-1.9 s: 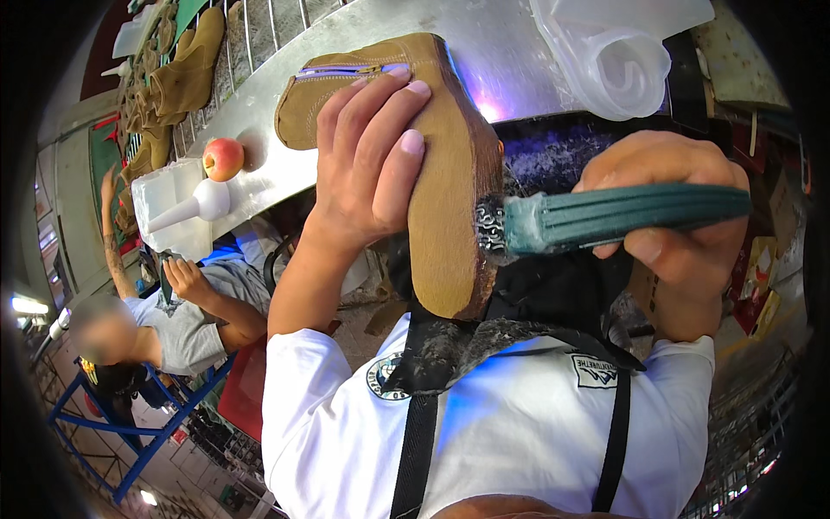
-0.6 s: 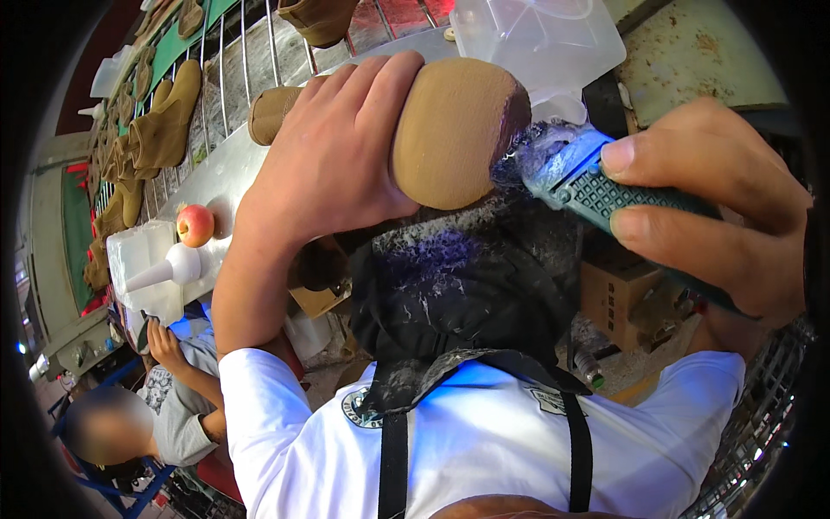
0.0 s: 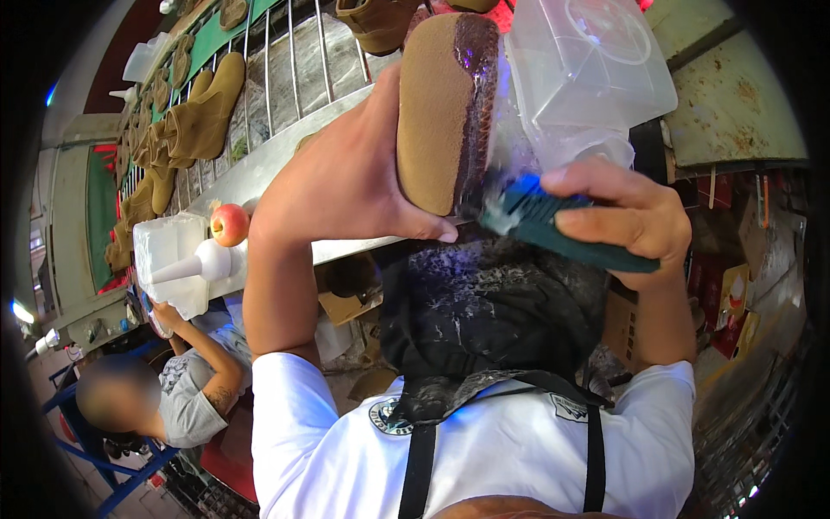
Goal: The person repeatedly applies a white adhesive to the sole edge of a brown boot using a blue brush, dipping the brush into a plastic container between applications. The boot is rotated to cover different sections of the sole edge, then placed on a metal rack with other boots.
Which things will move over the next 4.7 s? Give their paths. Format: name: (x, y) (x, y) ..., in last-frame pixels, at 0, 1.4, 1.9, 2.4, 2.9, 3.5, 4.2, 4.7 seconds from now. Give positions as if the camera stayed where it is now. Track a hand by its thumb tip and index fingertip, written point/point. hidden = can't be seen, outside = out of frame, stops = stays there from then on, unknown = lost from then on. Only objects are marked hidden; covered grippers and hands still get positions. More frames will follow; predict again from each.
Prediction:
blue-green glue brush: (564, 227) (553, 179) (525, 219) (622, 177) (612, 225) (600, 232) (575, 267) (573, 264)
brown suede ankle boot: (441, 117) (430, 124) (409, 116) (330, 152) (410, 203) (434, 238) stops
left hand: (439, 221)/(443, 62) (432, 191)/(423, 39) (413, 195)/(399, 74) (385, 241)/(361, 188) (392, 227)/(383, 128) (417, 253)/(425, 146) (416, 251)/(417, 140) (410, 236)/(424, 148)
right hand: (570, 235)/(566, 210) (570, 198)/(555, 172) (538, 228)/(529, 204) (624, 181)/(621, 167) (646, 201)/(617, 190) (631, 269)/(605, 208) (588, 295)/(581, 235) (586, 292)/(579, 242)

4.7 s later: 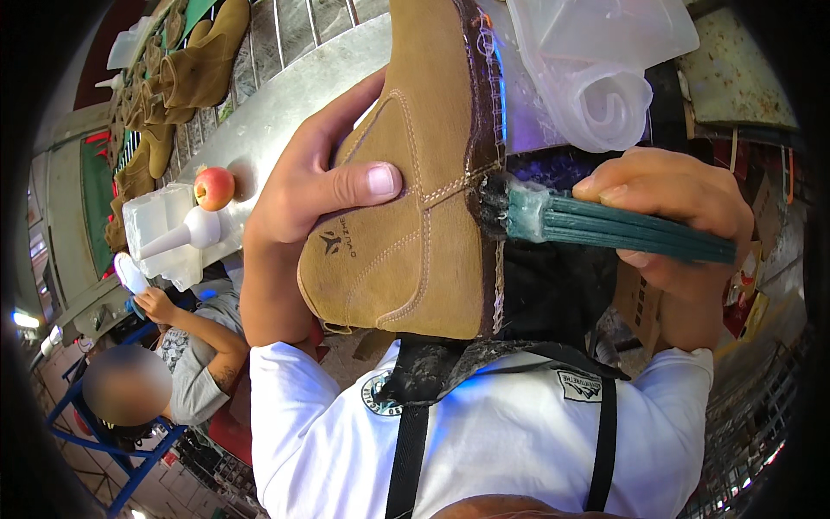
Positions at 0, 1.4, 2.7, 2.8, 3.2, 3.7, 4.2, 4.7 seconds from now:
blue-green glue brush: (603, 224) (604, 154) (677, 298) (698, 292) (734, 242) (729, 235) (689, 203) (645, 198)
brown suede ankle boot: (421, 188) (409, 188) (385, 179) (386, 173) (367, 199) (365, 230) (373, 266) (377, 267)
left hand: (393, 182)/(417, 81) (367, 142)/(410, 78) (323, 107)/(381, 105) (322, 110)/(383, 110) (324, 157)/(373, 161) (356, 239)/(390, 260) (345, 264)/(422, 301) (342, 268)/(453, 306)
right hand: (618, 262)/(612, 197) (640, 191)/(615, 126) (705, 352)/(706, 265) (704, 337)/(693, 245) (715, 263)/(661, 166) (696, 239)/(634, 158) (704, 255)/(658, 186) (682, 224)/(644, 174)

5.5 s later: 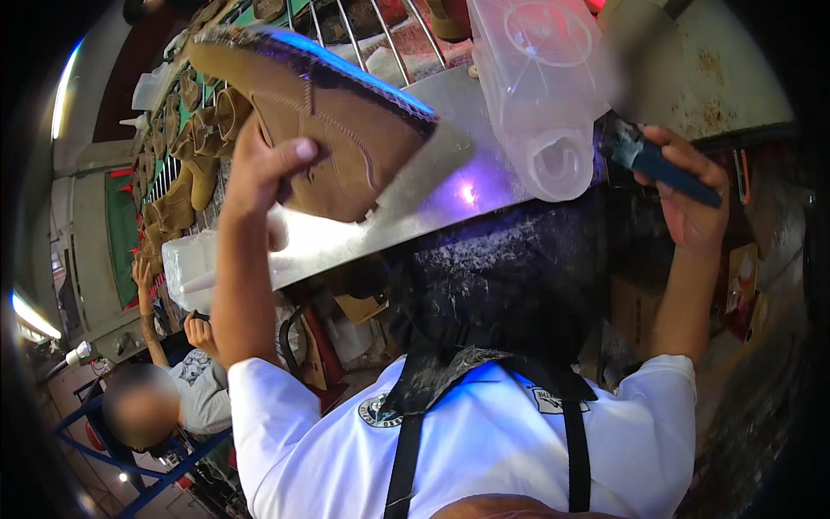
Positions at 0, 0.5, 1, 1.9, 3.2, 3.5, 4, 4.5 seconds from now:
blue-green glue brush: (659, 166) (661, 194) (649, 202) hidden (554, 133) (645, 86) outside outside
brown suede ankle boot: (335, 127) (357, 61) (372, 40) hidden hidden hidden (401, 25) (401, 25)
brown suede ankle boot: (213, 140) (213, 140) (213, 140) (213, 140) (213, 140) (213, 140) (213, 140) (237, 100)
left hand: (311, 147)/(312, 98) (324, 24)/(361, 7) (371, 11)/(394, 3) (469, 380)/(463, 373) (390, 383)/(380, 360) (397, 373)/(390, 344) (353, 257)/(346, 238) (239, 116)/(226, 113)
right hand: (667, 186)/(667, 148) (672, 209)/(669, 182) (653, 224)/(662, 192) outside (586, 113)/(561, 119) (703, 93)/(667, 88) outside outside

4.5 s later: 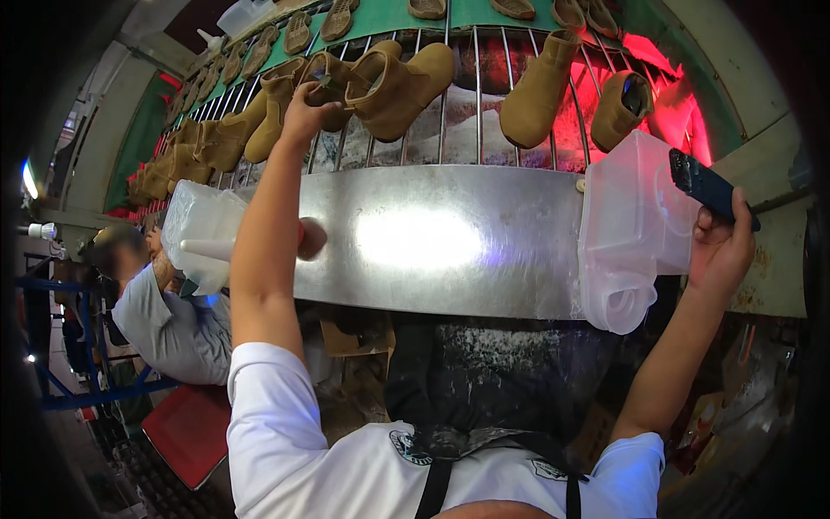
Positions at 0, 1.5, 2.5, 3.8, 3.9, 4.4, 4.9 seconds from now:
blue-green glue brush: (711, 189) (642, 317) (580, 366) (535, 304) (538, 292) (536, 297) (530, 335)
brown suede ankle boot: (340, 84) (511, 262) (469, 318) (435, 309) (433, 308) (438, 305) (443, 304)
left hand: (331, 101)/(319, 89) (460, 292)/(533, 262) (428, 369)/(440, 293) (440, 369)/(417, 359) (446, 369)/(419, 360) (451, 365)/(417, 368) (444, 372)/(425, 363)
right hand: (741, 189)/(724, 192) (645, 311)/(647, 302) (615, 348)/(591, 340) (539, 317)/(532, 297) (539, 300)/(535, 282) (539, 308)/(535, 286) (531, 346)/(530, 321)

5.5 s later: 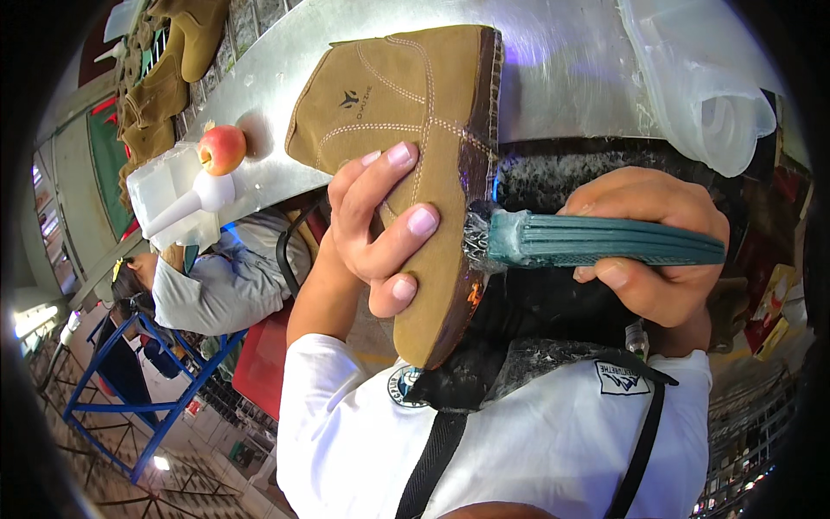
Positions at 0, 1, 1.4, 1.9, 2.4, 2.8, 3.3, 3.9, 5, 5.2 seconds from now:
blue-green glue brush: (590, 240) (591, 426) (646, 353) (729, 235) (662, 463) (721, 493) hidden (761, 129) hidden hidden
brown suede ankle boot: (421, 162) (467, 216) (473, 202) (491, 208) (513, 194) (567, 157) (620, 80) outside outside outside
left hand: (446, 254)/(414, 275) (464, 202)/(460, 189) (470, 162)/(450, 92) (481, 163)/(466, 88) (508, 158)/(493, 64) (535, 147)/outside unknown
right hand: (604, 265)/(588, 209) (616, 439)/(613, 393) (650, 380)/(655, 316) (770, 286)/(736, 182) (650, 492)/(699, 433) unknown

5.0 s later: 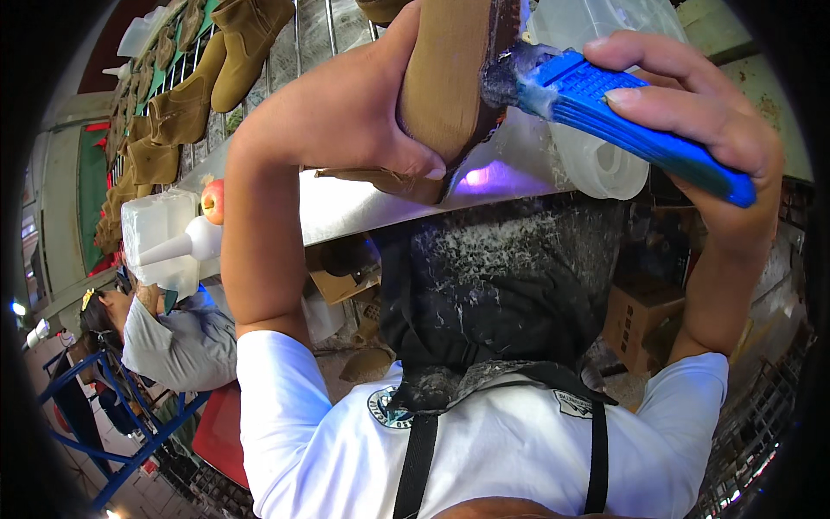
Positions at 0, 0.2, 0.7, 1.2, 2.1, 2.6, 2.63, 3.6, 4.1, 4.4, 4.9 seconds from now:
blue-green glue brush: (616, 119) (614, 125) (651, 63) (615, 127) (554, 156) (535, 186) (534, 193) (646, 181) (588, 153) (609, 256) (592, 252)
brown suede ankle boot: (447, 91) (448, 84) (458, 85) (446, 92) (428, 111) (425, 106) (420, 104) (333, 151) (450, 220) (434, 223) (431, 226)
left hand: (428, 167)/(460, 36) (429, 164)/(455, 29) (442, 177)/(441, 29) (445, 164)/(453, 18) (433, 160)/outside (437, 157)/(432, 19) (431, 157)/(427, 35) (355, 223)/(325, 157) (427, 226)/(429, 112) (411, 231)/(423, 115) (411, 237)/(419, 115)
right hand: (650, 142)/(613, 103) (650, 142)/(616, 89) (661, 93)/(650, 36) (640, 153)/(610, 117) (564, 173)/(548, 152) (550, 206)/(531, 183) (553, 211)/(534, 188) (663, 175)/(654, 176) (631, 200)/(593, 152) (628, 293)/(616, 234) (602, 285)/(596, 228)

